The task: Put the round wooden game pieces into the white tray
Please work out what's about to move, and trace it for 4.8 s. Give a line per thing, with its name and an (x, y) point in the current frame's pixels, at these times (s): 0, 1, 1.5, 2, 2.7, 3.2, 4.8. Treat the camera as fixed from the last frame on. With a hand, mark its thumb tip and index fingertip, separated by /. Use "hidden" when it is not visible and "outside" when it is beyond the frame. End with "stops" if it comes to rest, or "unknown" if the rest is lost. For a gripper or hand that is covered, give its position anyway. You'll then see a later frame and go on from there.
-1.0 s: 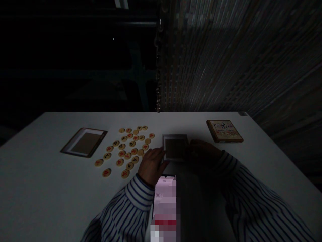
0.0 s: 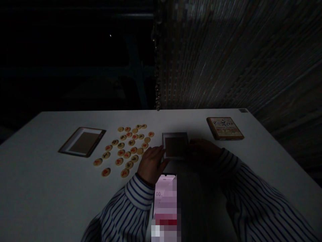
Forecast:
right hand: (188, 154)/(185, 154) (189, 156)/(188, 156) (188, 155)/(186, 154) (188, 155)/(185, 155) (190, 155)/(188, 155) (190, 155)/(188, 156) (196, 160)/(190, 147)

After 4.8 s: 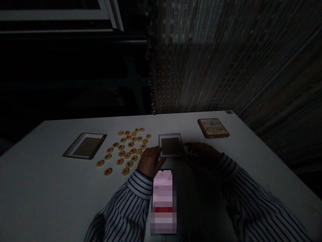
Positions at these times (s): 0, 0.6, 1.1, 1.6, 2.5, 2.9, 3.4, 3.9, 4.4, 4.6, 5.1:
left hand: (164, 158)/(163, 149) (161, 159)/(162, 152) (159, 158)/(161, 151) (159, 158)/(161, 150) (137, 158)/(139, 156) (124, 157)/(124, 153) (134, 162)/(132, 155) (136, 162)/(133, 155) (135, 162)/(133, 155) (135, 162)/(134, 155) (133, 158)/(131, 150)
right hand: (189, 156)/(183, 145) (184, 155)/(182, 146) (186, 155)/(183, 146) (185, 156)/(182, 147) (191, 148)/(188, 142) (180, 140)/(176, 136) (147, 156)/(146, 153) (143, 164)/(142, 162) stops

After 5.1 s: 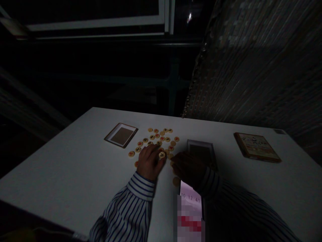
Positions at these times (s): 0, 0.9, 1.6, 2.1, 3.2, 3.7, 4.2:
round wooden game piece: (162, 155) (172, 156) (191, 149) (195, 154) hidden hidden hidden
left hand: (163, 158)/(162, 150) (172, 160)/(172, 151) (189, 152)/(188, 145) (194, 158)/(193, 153) (194, 159)/(195, 153) (194, 156)/(193, 153) (192, 155)/(193, 152)
right hand: (174, 165)/(172, 162) (200, 155)/(197, 152) (216, 149)/(210, 144) (216, 149)/(209, 145) (197, 158)/(194, 157) (198, 155)/(195, 155) (197, 154)/(194, 153)

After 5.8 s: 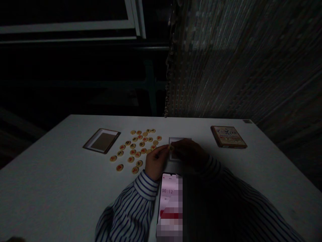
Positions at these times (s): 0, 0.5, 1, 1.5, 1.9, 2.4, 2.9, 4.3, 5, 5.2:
round wooden game piece: (172, 148) (174, 147) (182, 143) (186, 144) hidden hidden hidden hidden hidden hidden
left hand: (169, 150)/(170, 146) (168, 151)/(169, 147) (171, 158)/(172, 151) (173, 160)/(173, 153) stops
right hand: (174, 152)/(171, 149) (175, 151)/(173, 149) (183, 147)/(181, 142) (187, 148)/(185, 143) (190, 153)/(186, 150) (186, 156)/(186, 154) (185, 157)/(185, 154) unknown

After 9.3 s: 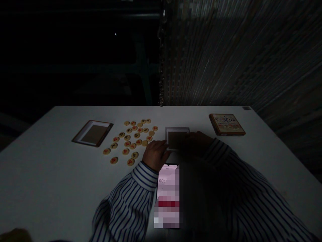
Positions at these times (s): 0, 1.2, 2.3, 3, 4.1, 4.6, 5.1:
left hand: (170, 152)/(170, 146) (169, 152)/(170, 146) (154, 142)/(153, 134) (119, 149)/(118, 143) (138, 159)/(134, 152) stops
right hand: (185, 147)/(184, 149) (187, 146)/(186, 144) (192, 129)/(186, 126) (176, 132)/(172, 128) (142, 149)/(142, 147) stops

